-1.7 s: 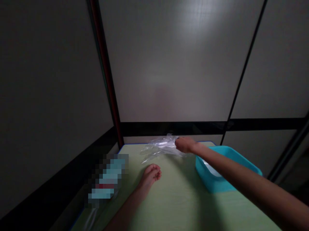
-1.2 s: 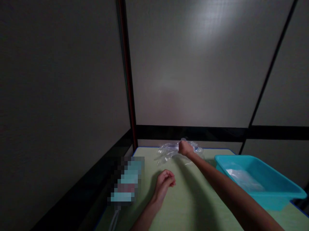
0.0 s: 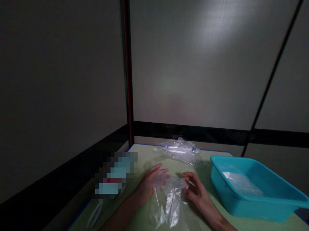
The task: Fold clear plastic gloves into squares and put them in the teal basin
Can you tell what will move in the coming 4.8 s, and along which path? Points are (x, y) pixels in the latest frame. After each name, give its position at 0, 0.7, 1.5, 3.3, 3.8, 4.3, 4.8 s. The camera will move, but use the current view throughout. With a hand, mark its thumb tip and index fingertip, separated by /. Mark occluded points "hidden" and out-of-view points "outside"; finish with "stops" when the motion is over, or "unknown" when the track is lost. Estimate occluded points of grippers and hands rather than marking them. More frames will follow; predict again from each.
clear plastic glove: (169, 199) (170, 196) (166, 191) hidden (177, 207) (179, 209) (183, 210)
right hand: (184, 191)/(184, 176) (198, 175)/(196, 171) (179, 214)/(171, 200) (186, 202)/(180, 197) (203, 177)/(196, 167) (193, 194)/(185, 191) (193, 193)/(185, 190)

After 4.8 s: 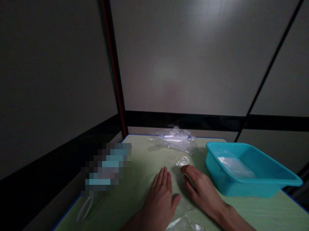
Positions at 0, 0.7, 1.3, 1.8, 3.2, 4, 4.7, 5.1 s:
clear plastic glove: (178, 196) (178, 197) (173, 190) (175, 195) (197, 217) (171, 205) (170, 192) (170, 190)
left hand: (178, 194)/(171, 173) (174, 188)/(168, 168) (167, 177)/(165, 159) (171, 180)/(177, 187) (167, 205)/(186, 200) (166, 182)/(171, 167) unknown
right hand: (188, 180)/(180, 177) (179, 179)/(178, 163) (178, 204)/(173, 173) outside (189, 171)/(189, 174) (193, 208)/(183, 182) (190, 194)/(189, 185) (193, 201)/(193, 197)

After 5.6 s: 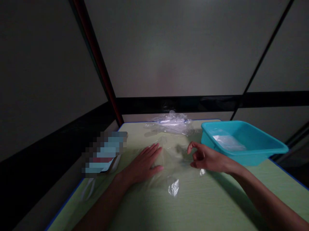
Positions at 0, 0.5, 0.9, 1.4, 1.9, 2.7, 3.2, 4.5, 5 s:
clear plastic glove: (169, 167) (168, 168) (169, 165) (170, 162) (168, 176) (169, 175) stops
right hand: (193, 165)/(190, 155) (194, 173)/(186, 170) (168, 204)/(165, 191) (191, 167)/(184, 169) (182, 167)/(171, 162) (174, 182)/(174, 154) unknown

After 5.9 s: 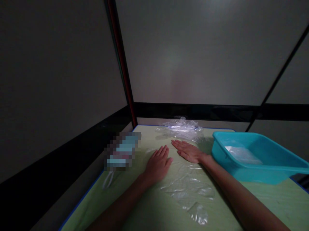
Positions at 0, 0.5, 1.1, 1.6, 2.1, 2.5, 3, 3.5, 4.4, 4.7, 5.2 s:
clear plastic glove: (179, 178) (179, 178) (177, 175) (176, 176) (176, 180) (176, 180) (176, 181) (177, 180) (178, 171) stops
left hand: (172, 159)/(169, 149) (160, 159)/(156, 149) (150, 148)/(152, 144) (147, 145)/(150, 141) (158, 153)/(160, 147) (169, 166)/(167, 153) (171, 168)/(169, 153) (164, 164)/(162, 153) (163, 160)/(161, 149) (162, 159)/(160, 148) (162, 151)/(165, 144)
right hand: (178, 153)/(172, 144) (178, 150)/(173, 142) (176, 140)/(176, 137) (179, 141)/(178, 141) (188, 164)/(181, 158) (171, 172)/(168, 152) unknown

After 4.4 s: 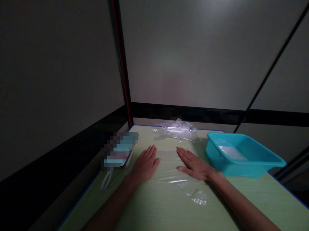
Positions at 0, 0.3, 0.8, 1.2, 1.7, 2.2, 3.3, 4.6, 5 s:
clear plastic glove: (174, 170) (174, 170) (174, 171) (176, 170) (176, 167) (177, 166) (176, 165) (175, 185) (180, 193)
left hand: (159, 160)/(157, 149) (159, 159)/(157, 148) (160, 151)/(162, 144) (175, 165)/(177, 162) (177, 166)/(178, 163) (175, 163)/(176, 159) (178, 206)/(187, 178) (193, 227)/(199, 206) (177, 185)/(183, 178)
right hand: (180, 170)/(177, 151) (187, 167)/(184, 150) (200, 203)/(194, 196) (209, 204)/(206, 209) (203, 183)/(198, 186) (193, 159)/(189, 157) (187, 179)/(179, 160) (184, 174)/(175, 160) (189, 169)/(179, 161)

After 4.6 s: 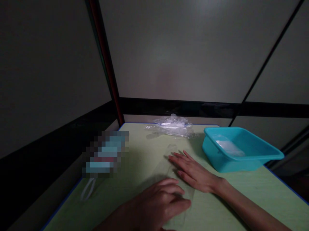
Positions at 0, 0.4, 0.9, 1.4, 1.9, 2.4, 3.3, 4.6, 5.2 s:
clear plastic glove: (170, 186) (175, 195) (175, 196) (175, 196) (177, 197) (178, 196) (175, 191) (172, 168) (172, 162)
left hand: outside/(195, 209) (171, 188)/(178, 179) (156, 161)/(162, 157) (154, 157)/(158, 152) (161, 157)/(169, 156) (163, 156)/(177, 159) (164, 163)/(179, 171) (169, 167)/(182, 182) (167, 156)/(179, 160)
right hand: (179, 174)/(169, 159) (184, 169)/(173, 160) (193, 149)/(189, 147) (191, 148)/(189, 143) (189, 150)/(189, 158) (183, 156)/(187, 165) outside (195, 167)/(196, 165) (184, 145)/(185, 148)

